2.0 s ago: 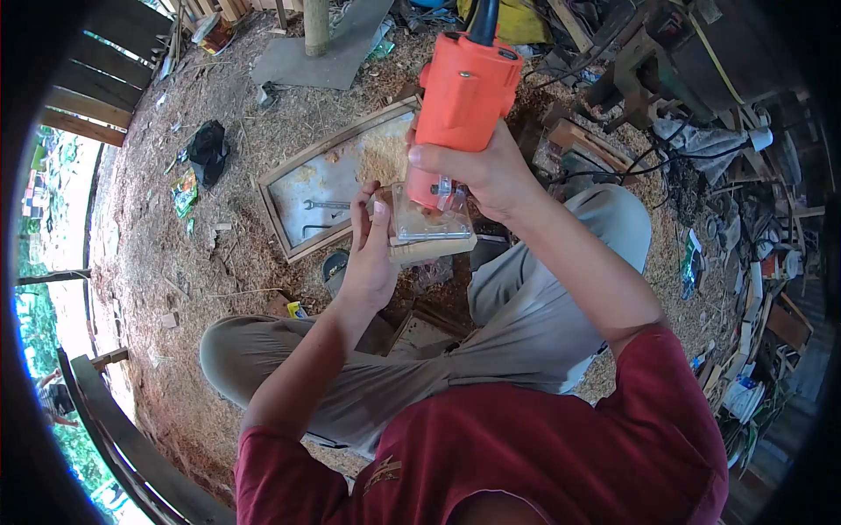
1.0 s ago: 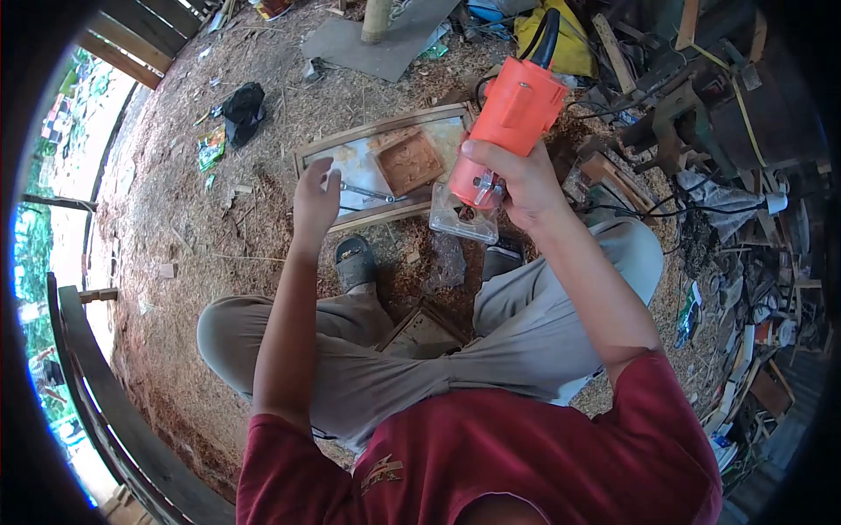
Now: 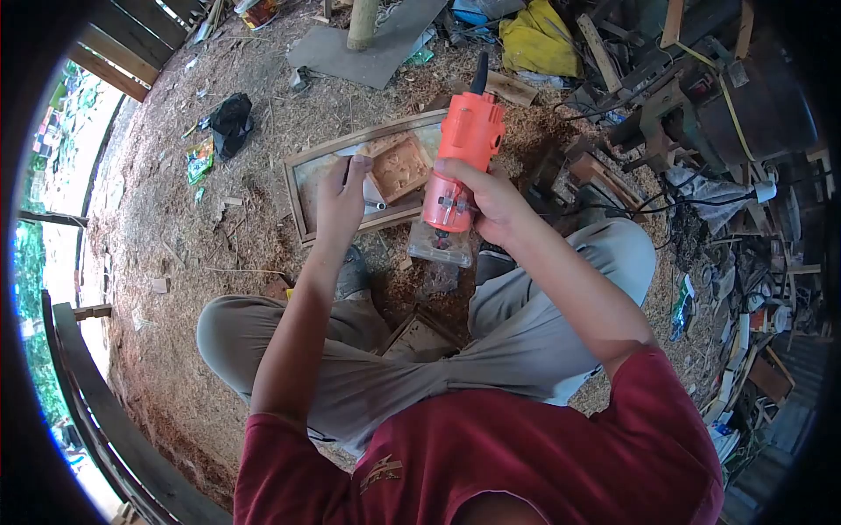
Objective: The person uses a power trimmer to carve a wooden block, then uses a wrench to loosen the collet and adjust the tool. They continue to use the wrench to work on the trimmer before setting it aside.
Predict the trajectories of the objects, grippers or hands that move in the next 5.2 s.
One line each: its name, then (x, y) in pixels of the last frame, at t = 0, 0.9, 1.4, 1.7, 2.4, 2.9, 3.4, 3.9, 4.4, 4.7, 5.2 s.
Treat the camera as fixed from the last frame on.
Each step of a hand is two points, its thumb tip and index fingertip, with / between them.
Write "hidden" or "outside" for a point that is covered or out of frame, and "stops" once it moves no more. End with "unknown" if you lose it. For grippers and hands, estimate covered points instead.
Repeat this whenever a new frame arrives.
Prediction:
orange power trimmer: (461, 167) (427, 188) (417, 195) (412, 205) (356, 181) (341, 182) (338, 199) (353, 198) (392, 236) (410, 237) (393, 243)
silver combination wrench: (373, 205) (373, 205) (373, 205) (373, 205) hidden hidden hidden (437, 235) (452, 345) (432, 347) (393, 353)
left hand: (358, 156)/(366, 163) (389, 182)/(409, 193) (385, 186)/(424, 196) (379, 192)/(419, 200) (325, 164)/(366, 178) (312, 165)/(350, 169) (309, 181)/(352, 181) (320, 182)/(368, 188) (365, 221)/(407, 224) (387, 226)/(409, 214) (372, 235)/(398, 230)
right hand: (440, 165)/(443, 158) (414, 188)/(420, 179) (409, 196)/(419, 177) (405, 196)/(424, 184) (391, 219)/(390, 212) (376, 194)/(371, 180) (368, 203)/(367, 180) (467, 220)/(466, 206) (488, 341)/(481, 304) (477, 348)/(467, 315) (454, 347)/(442, 316)

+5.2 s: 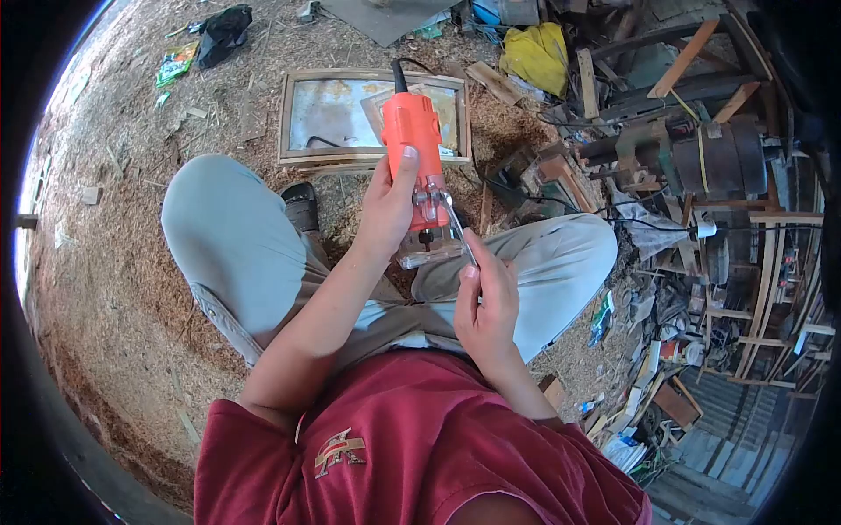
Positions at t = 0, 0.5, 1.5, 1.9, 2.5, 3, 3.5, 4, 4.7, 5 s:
orange power trimmer: (417, 163) (406, 167) (411, 169) (410, 170) (412, 171) (413, 173) (412, 172) (414, 173) (400, 170) (400, 169)
silver combination wrench: (463, 238) (449, 249) (444, 262) (446, 265) (447, 254) (453, 221) (448, 196) (453, 186) (451, 254) (440, 253)
left hand: (407, 146)/(419, 154) (405, 156)/(415, 155) (415, 159)/(416, 155) (414, 162)/(417, 159) (417, 164)/(420, 160) (414, 164)/(420, 156) (412, 161)/(419, 153) (416, 165)/(421, 156) (401, 157)/(416, 163) (400, 155)/(412, 159)
right hand: (467, 271)/(472, 232) (452, 281)/(457, 236) (436, 295)/(445, 258) (432, 305)/(443, 259) (433, 296)/(444, 248) (456, 224)/(453, 199) (451, 185)/(448, 175) (462, 165)/(458, 164) (453, 274)/(460, 264) (441, 274)/(445, 262)

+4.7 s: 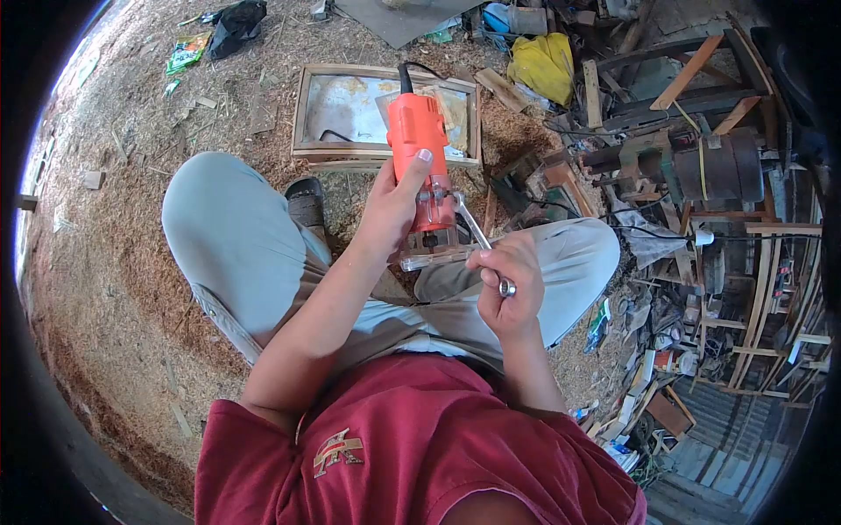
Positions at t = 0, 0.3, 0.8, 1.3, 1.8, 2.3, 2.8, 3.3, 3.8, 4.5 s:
silver combination wrench: (481, 240) (469, 239) (458, 248) (455, 248) (454, 247) (469, 247) (469, 244) (471, 239) (475, 236) (481, 217)
right hand: (472, 265)/(481, 255) (459, 266)/(467, 253) (447, 275)/(447, 262) (457, 276)/(455, 260) (447, 271)/(446, 254) (460, 265)/(460, 249) (460, 257)/(460, 241) (460, 251)/(463, 235) (460, 246)/(467, 230) (464, 215)/(471, 207)

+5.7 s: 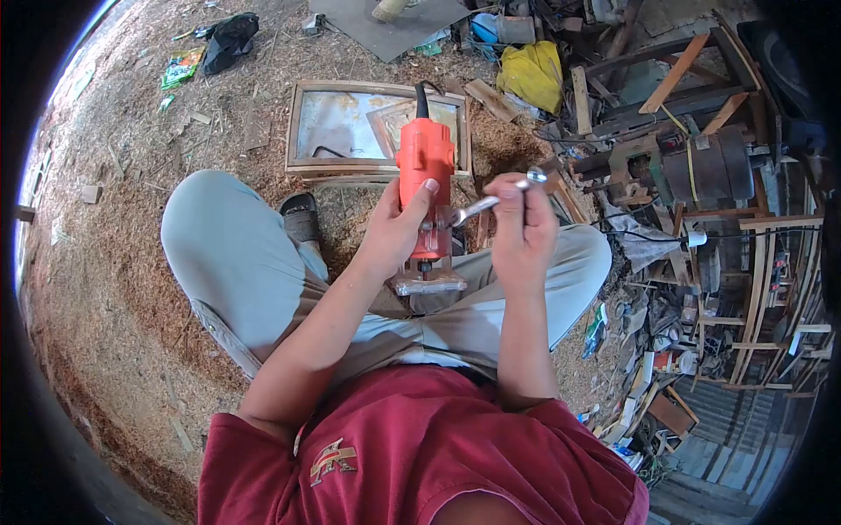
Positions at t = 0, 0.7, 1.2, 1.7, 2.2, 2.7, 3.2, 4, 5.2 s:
silver combination wrench: (494, 198) (464, 251) (454, 260) (454, 261) (460, 260) (467, 257) (478, 240) (474, 259) (472, 261)
left hand: (429, 182)/(431, 176) (414, 172)/(424, 172) (415, 172)/(422, 175) (421, 176)/(426, 179) (427, 182)/(423, 174) (430, 183)/(427, 171) (449, 209)/(435, 186) (423, 177)/(430, 177) (431, 186)/(432, 178)
right hand: (502, 185)/(491, 191) (447, 273)/(457, 252) (438, 283)/(444, 261) (440, 279)/(445, 263) (450, 271)/(455, 256) (453, 264)/(461, 253) (465, 235)/(470, 235) (456, 278)/(472, 259) (456, 267)/(466, 261)

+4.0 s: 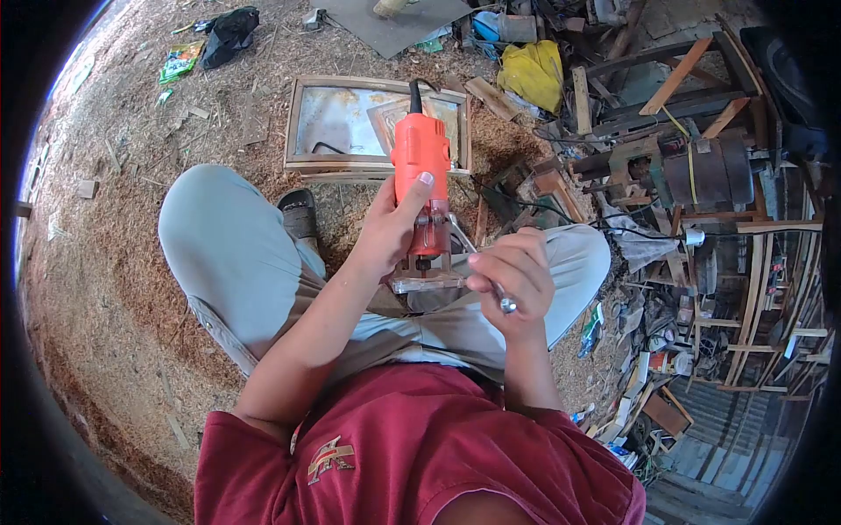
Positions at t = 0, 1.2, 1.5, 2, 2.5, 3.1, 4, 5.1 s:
orange power trimmer: (422, 186) (425, 191) (428, 193) (428, 192) (434, 195) (406, 178) (399, 175) (386, 182)
silver combination wrench: (477, 259) (475, 261) (489, 244) (490, 238) (490, 229) (504, 240) (494, 266) (483, 276)
left hand: (425, 175)/(431, 175) (434, 184)/(433, 176) (440, 190)/(432, 176) (438, 193)/(426, 170) (447, 192)/(437, 180) (391, 157)/(421, 171) (387, 159)/(420, 167) (386, 157)/(401, 159)
right hand: (458, 277)/(475, 259) (458, 267)/(469, 261) (473, 241)/(481, 238) (474, 231)/(480, 231) (478, 223)/(479, 224) (483, 241)/(484, 250) (401, 285)/(477, 251) (391, 278)/(465, 259)

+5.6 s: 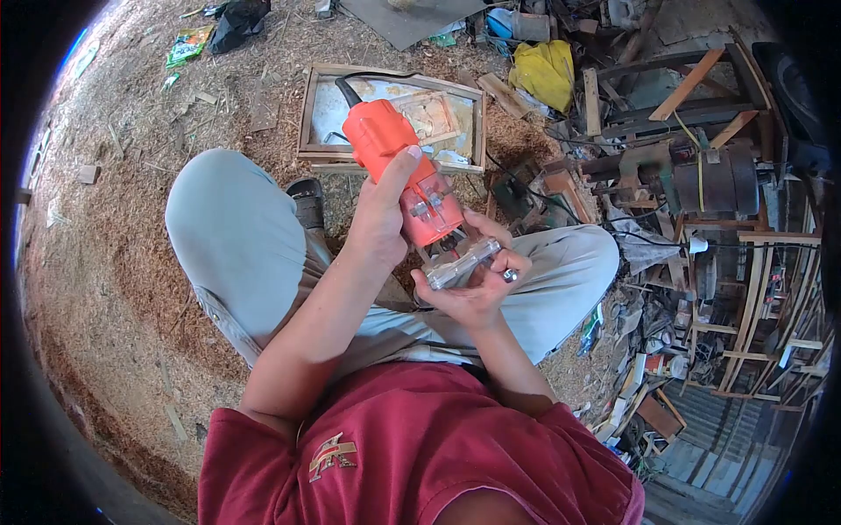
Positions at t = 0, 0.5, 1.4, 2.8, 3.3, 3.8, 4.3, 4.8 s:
orange power trimmer: (406, 177) (415, 185) (421, 179) (430, 190) (411, 164) (482, 74) (466, 67) (459, 76)
silver combination wrench: (506, 274) (510, 289) (522, 287) (519, 290) (543, 257) (553, 122) (544, 135) (537, 135)
left hand: (409, 150)/(420, 156) (408, 158)/(440, 167) (392, 149)/(449, 156) (427, 165)/(451, 175) (416, 131)/(422, 136) (505, 92)/(494, 67) (476, 89)/(480, 56) (469, 89)/(474, 69)
right hand: (411, 274)/(489, 256) (414, 282)/(497, 264) (417, 288)/(503, 258) (426, 278)/(504, 272) (481, 278)/(529, 251) (533, 123)/(536, 122) (530, 131)/(536, 142) (523, 136)/(527, 143)

